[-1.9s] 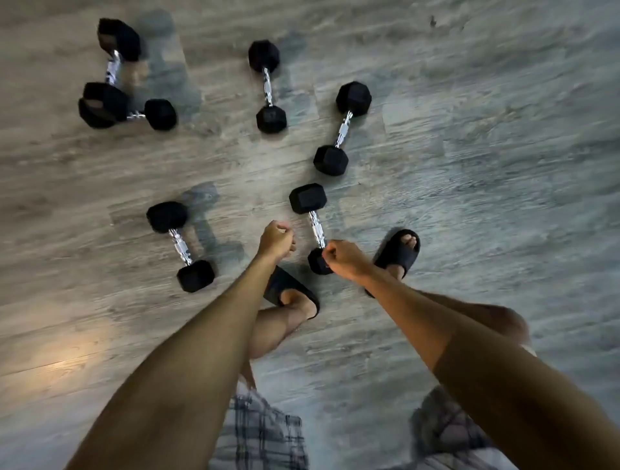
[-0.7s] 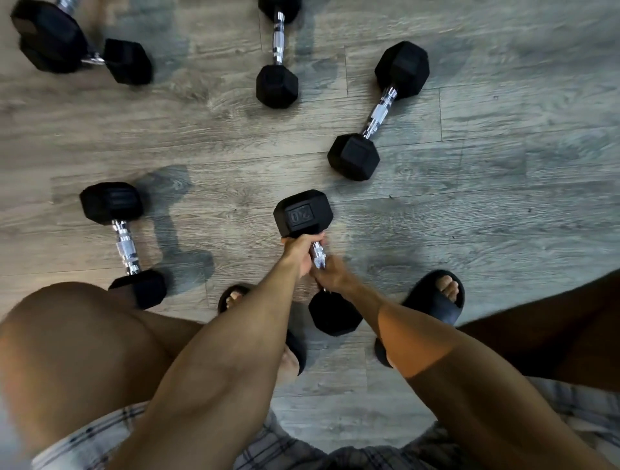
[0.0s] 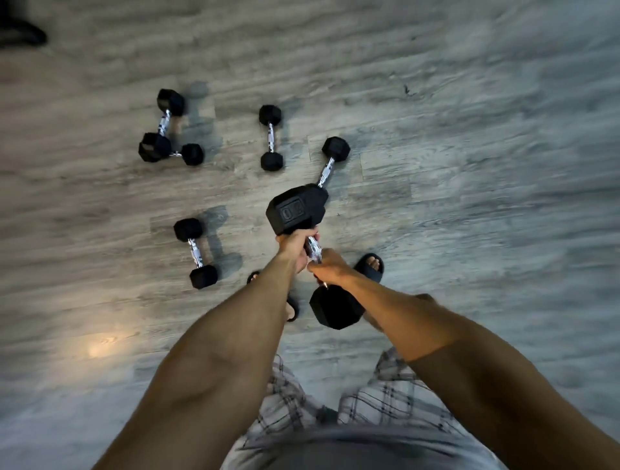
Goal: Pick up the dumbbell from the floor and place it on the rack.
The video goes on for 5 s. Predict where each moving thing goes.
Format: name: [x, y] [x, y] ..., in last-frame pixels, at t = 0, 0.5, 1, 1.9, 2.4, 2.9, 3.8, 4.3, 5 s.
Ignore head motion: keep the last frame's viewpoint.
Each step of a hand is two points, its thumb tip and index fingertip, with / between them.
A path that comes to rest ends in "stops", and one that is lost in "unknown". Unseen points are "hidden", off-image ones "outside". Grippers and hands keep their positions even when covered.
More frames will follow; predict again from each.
large black hex dumbbell (20): [316, 255] [427, 160] [485, 27] outside outside outside outside outside outside
left hand: [321, 231]/[318, 226] [429, 126]/[429, 122] outside outside outside outside outside outside outside
right hand: [314, 267]/[315, 266] [418, 176]/[421, 176] [485, 32]/[490, 32] outside outside outside outside outside outside

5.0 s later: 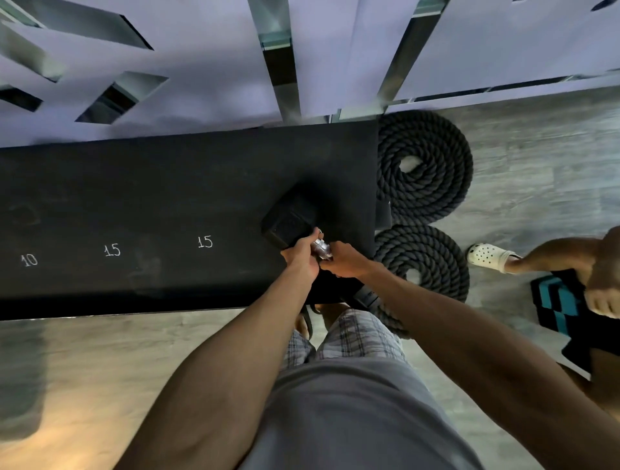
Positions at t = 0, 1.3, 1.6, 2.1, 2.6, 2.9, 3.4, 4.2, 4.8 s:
left hand: [321, 232]/[309, 232] [253, 312]/[250, 315] [213, 418]/[216, 414] outside outside outside outside outside outside
right hand: [324, 265]/[327, 261] [278, 296]/[283, 289] [227, 389]/[234, 380] outside outside outside outside outside outside

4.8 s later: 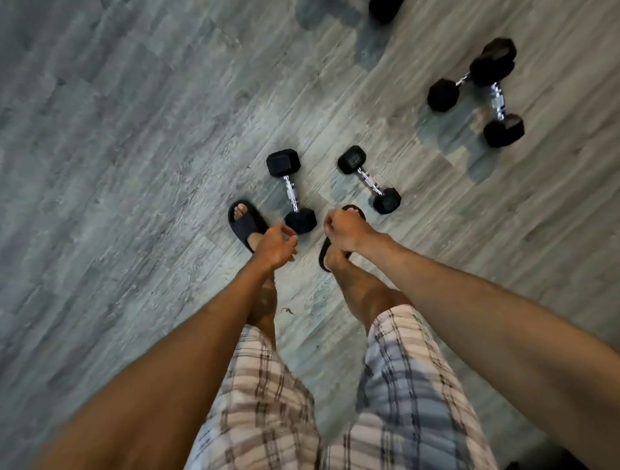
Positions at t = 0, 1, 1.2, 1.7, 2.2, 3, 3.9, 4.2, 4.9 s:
medium black hex dumbbell (15): [292, 192] [290, 190] [291, 189] [287, 219] [360, 278] outside outside outside outside
left hand: [292, 237]/[290, 238] [295, 177]/[296, 179] [297, 177]/[296, 180] [297, 201]/[296, 205] [391, 256]/[389, 268] outside outside outside outside
right hand: [327, 223]/[326, 228] [285, 203]/[288, 200] [282, 199]/[285, 200] [281, 234]/[288, 236] [342, 297]/[348, 295] outside outside outside outside

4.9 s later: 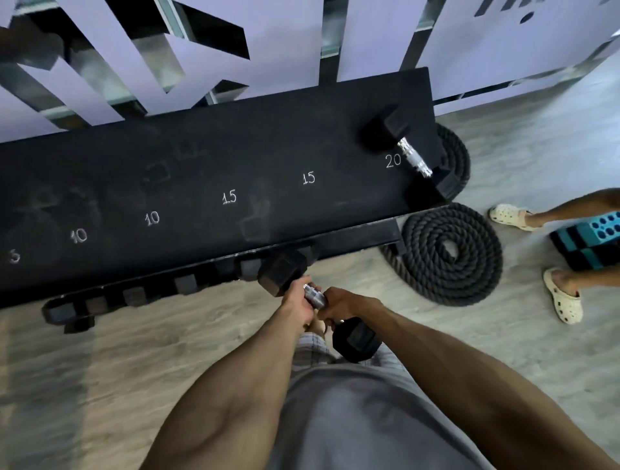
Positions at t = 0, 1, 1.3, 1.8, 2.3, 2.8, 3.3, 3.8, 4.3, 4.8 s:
medium black hex dumbbell (15): [317, 299] [289, 184] [293, 184] [295, 187] [295, 187] [295, 187] hidden hidden hidden hidden
left hand: [314, 277]/[313, 285] [288, 169]/[287, 168] [291, 169]/[290, 168] [293, 177]/[291, 190] [288, 217]/[288, 223] [317, 312]/[317, 311] outside outside outside outside
right hand: [324, 317]/[326, 314] [292, 201]/[295, 199] [295, 200]/[296, 196] [298, 195]/[303, 194] [326, 225]/[324, 229] [332, 385]/[331, 386] outside outside outside outside

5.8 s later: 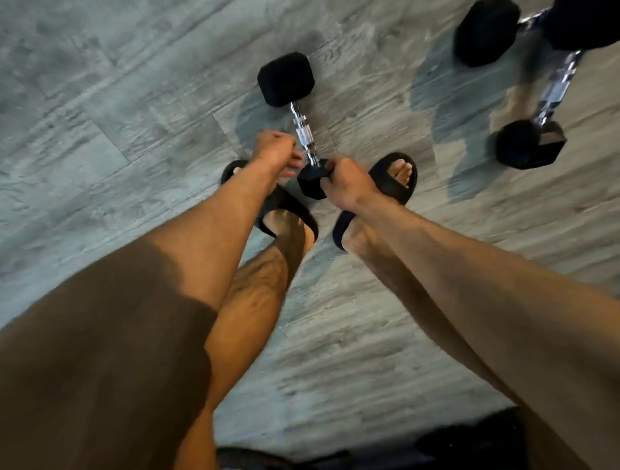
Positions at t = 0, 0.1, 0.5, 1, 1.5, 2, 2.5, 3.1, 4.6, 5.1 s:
small black hex dumbbell (10): [303, 132] [303, 132] [304, 132] [301, 152] outside hidden outside outside outside outside
left hand: [292, 141]/[296, 144] [294, 139]/[298, 143] [308, 107]/[309, 111] [295, 112]/[299, 114] unknown
right hand: [326, 180]/[326, 173] [321, 171]/[326, 162] [305, 159]/[309, 155] [313, 177]/[309, 175] outside unknown

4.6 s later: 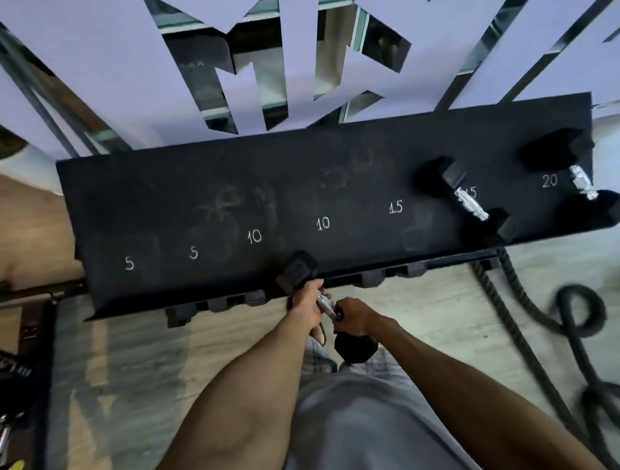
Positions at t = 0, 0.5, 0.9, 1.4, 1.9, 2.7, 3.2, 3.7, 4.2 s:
small black hex dumbbell (10): [327, 306] [330, 240] [327, 228] [330, 228] [329, 227] [330, 230] [333, 228] [337, 231] hidden
left hand: [324, 283]/[323, 288] [325, 224]/[327, 224] [322, 216]/[326, 218] [328, 218]/[330, 221] [328, 240]/[323, 252] [329, 240]/[339, 232] [323, 236]/[338, 233] [375, 306]/[379, 303] outside
right hand: [333, 327]/[340, 319] [337, 255]/[340, 252] [336, 243]/[338, 240] [341, 241]/[341, 239] [377, 249]/[373, 250] [358, 270]/[373, 267] [360, 273]/[370, 266] [385, 360]/[389, 355] outside

